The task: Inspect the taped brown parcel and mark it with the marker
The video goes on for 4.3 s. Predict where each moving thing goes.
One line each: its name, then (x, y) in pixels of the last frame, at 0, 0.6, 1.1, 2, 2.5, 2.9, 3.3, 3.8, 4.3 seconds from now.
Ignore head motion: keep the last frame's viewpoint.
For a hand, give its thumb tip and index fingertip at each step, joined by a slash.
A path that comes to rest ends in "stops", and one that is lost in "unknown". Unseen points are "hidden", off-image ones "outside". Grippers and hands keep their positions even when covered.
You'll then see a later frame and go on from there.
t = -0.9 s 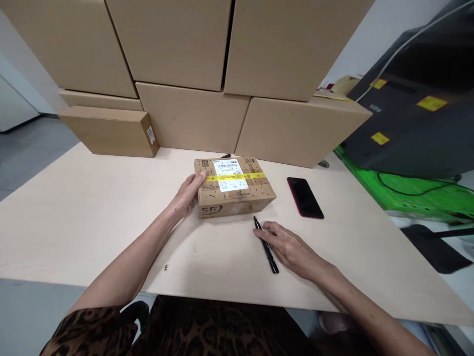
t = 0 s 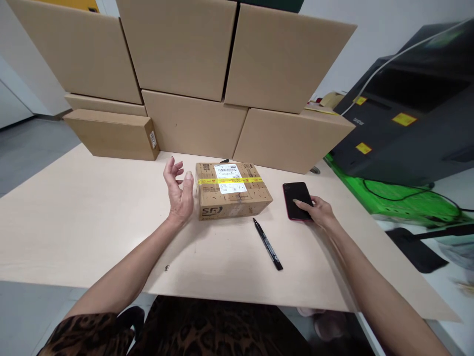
smartphone with red case: (298, 201) (253, 211) (242, 204) (246, 206) (297, 198) (287, 202) (287, 200) (288, 200) (294, 202)
left hand: (192, 171)/(174, 157) (253, 238)/(250, 200) (246, 223)/(239, 195) (247, 230)/(241, 195) (257, 258)/(256, 215) (256, 260)/(259, 218) (256, 262)/(261, 222) (255, 260)/(261, 220) (214, 187)/(195, 166)
right hand: (290, 199)/(303, 197) (259, 213)/(264, 197) (246, 207)/(252, 194) (258, 207)/(260, 195) (304, 195)/(309, 197) (292, 197)/(297, 199) (286, 203)/(297, 201) (283, 204)/(298, 202) (278, 184)/(265, 186)

